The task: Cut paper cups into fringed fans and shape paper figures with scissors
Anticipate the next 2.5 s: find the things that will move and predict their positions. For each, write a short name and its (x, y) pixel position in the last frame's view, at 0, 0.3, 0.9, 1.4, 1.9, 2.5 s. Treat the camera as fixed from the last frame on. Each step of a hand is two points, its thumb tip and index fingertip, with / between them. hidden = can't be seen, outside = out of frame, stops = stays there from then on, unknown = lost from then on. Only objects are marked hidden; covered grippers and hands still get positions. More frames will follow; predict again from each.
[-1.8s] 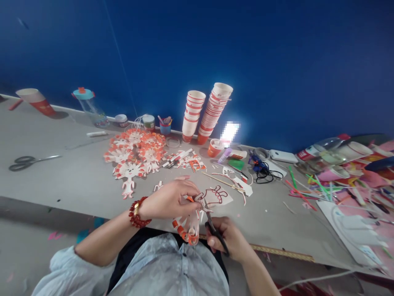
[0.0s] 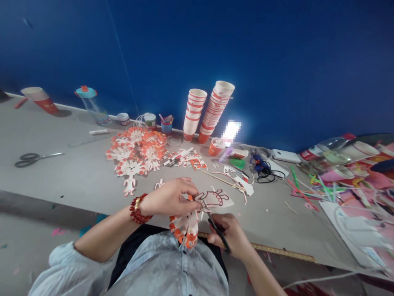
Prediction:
orange and white paper figure with fringed head: (196, 212) (196, 211) (200, 213) (201, 215) (204, 219) (205, 218)
black-handled scissors: (213, 224) (213, 223) (213, 220) (213, 221) (216, 224) (221, 230)
left hand: (201, 204)/(198, 209) (202, 203)/(198, 209) (203, 202)/(204, 207) (206, 202)/(208, 209) (208, 205)/(209, 213) (207, 203)/(207, 204)
right hand: (208, 238)/(220, 235) (208, 239)/(220, 234) (210, 234)/(217, 234) (211, 235)/(208, 233) (207, 234)/(207, 241) (202, 230)/(205, 233)

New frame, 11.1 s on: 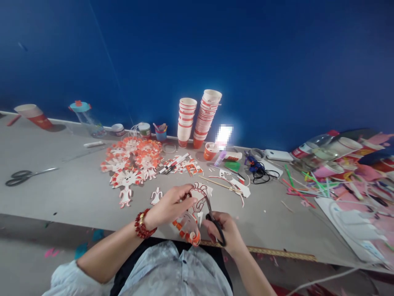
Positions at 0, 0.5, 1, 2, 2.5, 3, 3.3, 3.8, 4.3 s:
orange and white paper figure with fringed head: (193, 215) (193, 216) (192, 215) (188, 215) (185, 214) (183, 213) (181, 213) (182, 217) (182, 218)
right hand: (201, 219)/(210, 231) (201, 219)/(210, 232) (202, 218)/(212, 232) (206, 221)/(220, 234) (206, 221)/(222, 232) (207, 223)/(222, 232) (207, 223)/(221, 232) (204, 226)/(219, 235) (204, 227)/(221, 235)

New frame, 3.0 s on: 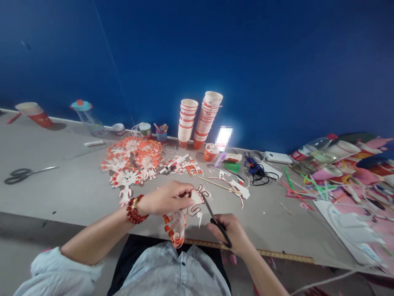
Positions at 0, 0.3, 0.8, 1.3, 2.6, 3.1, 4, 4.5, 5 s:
orange and white paper figure with fringed head: (183, 214) (182, 214) (182, 217) (182, 219) (186, 224) (188, 227) (194, 232) (200, 238) (202, 240)
left hand: (193, 200)/(187, 205) (193, 200)/(186, 204) (195, 203)/(188, 209) (196, 205)/(192, 211) (200, 209)/(195, 213) (199, 210)/(195, 216) (203, 213)/(203, 221) (208, 215)/(208, 219) (210, 214)/(209, 214)
right hand: (206, 223)/(222, 233) (206, 224)/(221, 233) (204, 227)/(218, 236) (204, 228)/(221, 235) (203, 225)/(213, 232) (205, 225)/(211, 232) (206, 225)/(207, 232) stops

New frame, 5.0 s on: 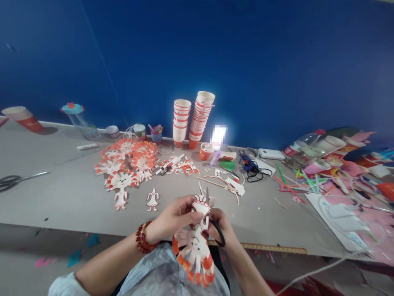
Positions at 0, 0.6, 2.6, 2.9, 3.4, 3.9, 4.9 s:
orange and white paper figure with fringed head: (197, 238) (199, 234) (215, 244) (217, 244) (226, 244) (229, 236) (225, 222)
black-handled scissors: (211, 219) (211, 220) (206, 202) (206, 202) hidden hidden (203, 212)
left hand: (204, 211)/(204, 212) (201, 202)/(198, 204) (202, 202)/(197, 207) stops
right hand: (200, 221)/(202, 230) (200, 221)/(198, 226) (199, 230)/(201, 227) (202, 229)/(200, 219) unknown

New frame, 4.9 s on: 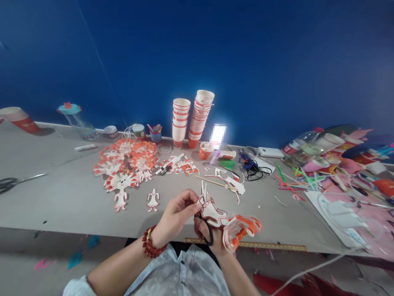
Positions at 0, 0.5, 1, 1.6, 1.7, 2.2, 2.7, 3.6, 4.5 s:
orange and white paper figure with fringed head: (227, 223) (228, 229) (217, 235) (198, 226) (198, 227) (197, 226) (197, 223) (184, 215) (185, 222)
black-handled scissors: (204, 212) (206, 204) (210, 208) (207, 211) (207, 212) (206, 211) (206, 210) (210, 211) (209, 214)
left hand: (202, 203)/(197, 208) (200, 199)/(197, 200) (196, 196)/(195, 196) (194, 195)/(194, 197) (193, 194)/(193, 196) (191, 194)/(192, 196) (192, 192)/(192, 195) (197, 192)/(193, 194) (200, 197)/(197, 198)
right hand: (195, 216)/(202, 229) (198, 220)/(207, 225) (207, 224)/(216, 225) (204, 225)/(210, 225) (203, 225)/(209, 225) (201, 221)/(206, 225) (203, 221)/(207, 224) (202, 218)/(211, 225) (198, 222)/(211, 230)

